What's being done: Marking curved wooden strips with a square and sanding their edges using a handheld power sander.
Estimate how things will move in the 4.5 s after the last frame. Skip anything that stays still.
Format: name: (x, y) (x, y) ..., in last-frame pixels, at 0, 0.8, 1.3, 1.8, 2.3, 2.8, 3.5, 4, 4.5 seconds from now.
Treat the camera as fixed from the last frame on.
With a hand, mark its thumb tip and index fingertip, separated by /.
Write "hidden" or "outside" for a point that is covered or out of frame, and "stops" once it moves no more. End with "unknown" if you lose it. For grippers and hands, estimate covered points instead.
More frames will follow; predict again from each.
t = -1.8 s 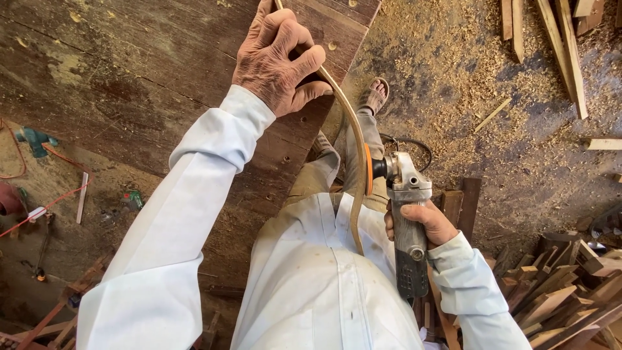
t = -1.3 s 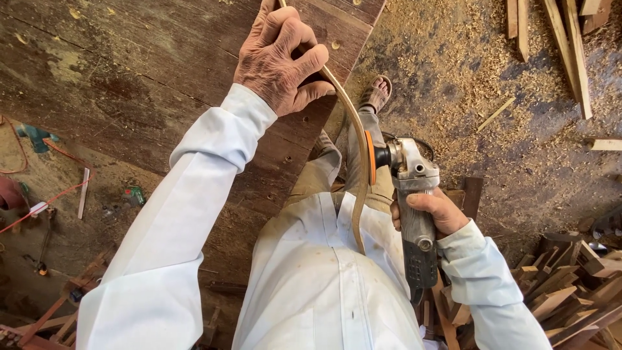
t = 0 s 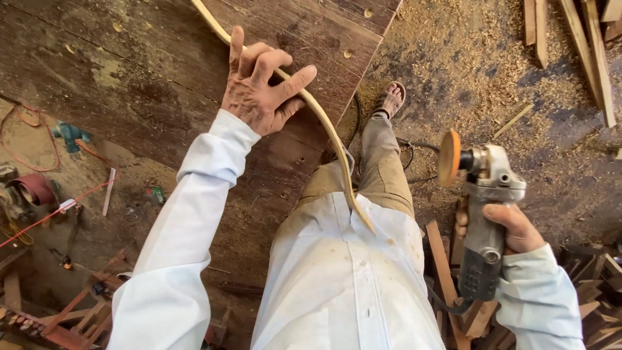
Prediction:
curved wooden strip: (278, 72) (293, 73) stops
handheld power sander with orange disc: (488, 212) (417, 196) (415, 196) (415, 193) (416, 193) (418, 196) (421, 190) (421, 185) (419, 195)
left hand: (302, 93)/(314, 70) (331, 107)/(325, 59) (333, 107)/(325, 57) (332, 107)/(325, 57) (331, 108)/(324, 58) (335, 106)/(324, 59) (336, 105)/(324, 59) (328, 109)/(325, 57) (330, 110)/(324, 57)
right hand: (484, 212)/(463, 195) (408, 193)/(399, 195) (406, 193)/(397, 190) (405, 190)/(396, 191) (405, 190)/(396, 185) (408, 193)/(398, 191) (409, 189)/(401, 188) (410, 185)/(398, 179) (409, 194)/(392, 184)

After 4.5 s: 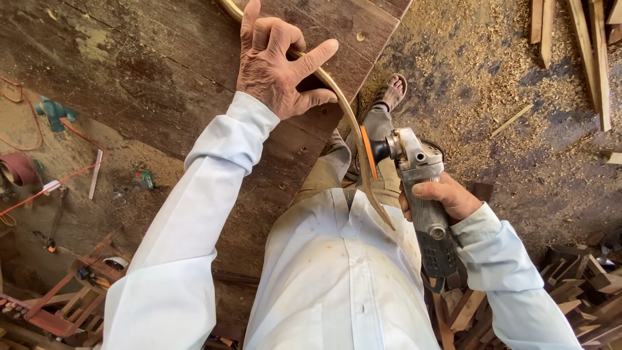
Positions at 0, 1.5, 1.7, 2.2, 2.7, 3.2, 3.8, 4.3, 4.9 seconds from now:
curved wooden strip: (299, 54) (295, 55) (282, 55) (247, 52) (238, 45) (217, 59) (223, 173) (228, 165) (230, 167)
handheld power sander with orange disc: (424, 193) (475, 212) (509, 237) (557, 237) (605, 194) (517, 259) (473, 237) (391, 156) (402, 151)
left hand: (338, 99)/(335, 41) (337, 99)/(332, 45) (308, 81)/(289, 27) (239, 53)/(212, 15) (222, 43)/(200, 32) (196, 81)/(175, 74) (205, 191)/(206, 163) (199, 177)/(208, 164) (204, 178)/(213, 166)
right hand: (415, 192)/(396, 180) (467, 209)/(452, 186) (506, 233)/(492, 197) (564, 231)/(536, 203) (617, 188)/(575, 177) (525, 260)/(503, 237) (446, 240)/(459, 230) (348, 170)/(402, 153) (364, 160)/(412, 148)

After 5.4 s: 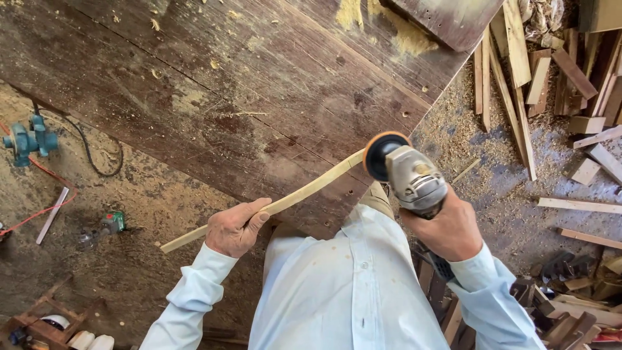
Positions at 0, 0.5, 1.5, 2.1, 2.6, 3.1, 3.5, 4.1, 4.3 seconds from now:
curved wooden strip: (285, 202) (284, 202) (283, 203) (282, 203) (282, 203) (282, 203) (282, 202) (276, 177) (275, 176)
handheld power sander with orange disc: (423, 196) (413, 192) (403, 193) (415, 190) (405, 191) (404, 194) (417, 189) (484, 191) (485, 196)
left hand: (265, 211)/(269, 200) (264, 212)/(269, 201) (263, 212)/(266, 201) (262, 212)/(266, 201) (261, 212)/(266, 201) (262, 212)/(265, 201) (262, 212)/(265, 201) (243, 194)/(253, 209) (243, 191)/(251, 209)
right hand: (390, 206)/(422, 195) (391, 205)/(423, 191) (381, 203)/(412, 188) (394, 201)/(423, 186) (386, 205)/(417, 189) (385, 205)/(414, 187) (397, 202)/(429, 185) (458, 200)/(472, 187) (459, 205)/(475, 196)

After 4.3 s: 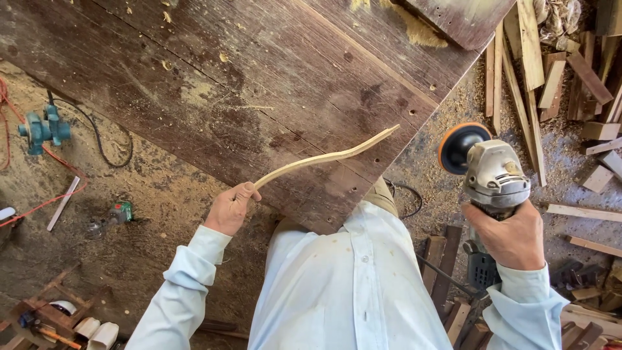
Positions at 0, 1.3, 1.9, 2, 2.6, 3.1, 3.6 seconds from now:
curved wooden strip: (282, 171) (285, 193) (285, 192) (284, 193) (279, 167) (277, 164) (282, 190)
handheld power sander with orange disc: (493, 197) (424, 194) (431, 188) (432, 188) (479, 194) (472, 203) (429, 200)
left hand: (250, 185)/(257, 203) (261, 203)/(264, 195) (260, 201)/(264, 194) (260, 203)/(263, 194) (245, 186)/(253, 197) (242, 180)/(252, 194) (261, 194)/(254, 192)
right hand: (466, 206)/(483, 198) (406, 205)/(436, 194) (408, 196)/(442, 185) (409, 196)/(445, 185) (452, 207)/(466, 198) (449, 213)/(467, 202) (405, 210)/(439, 200)

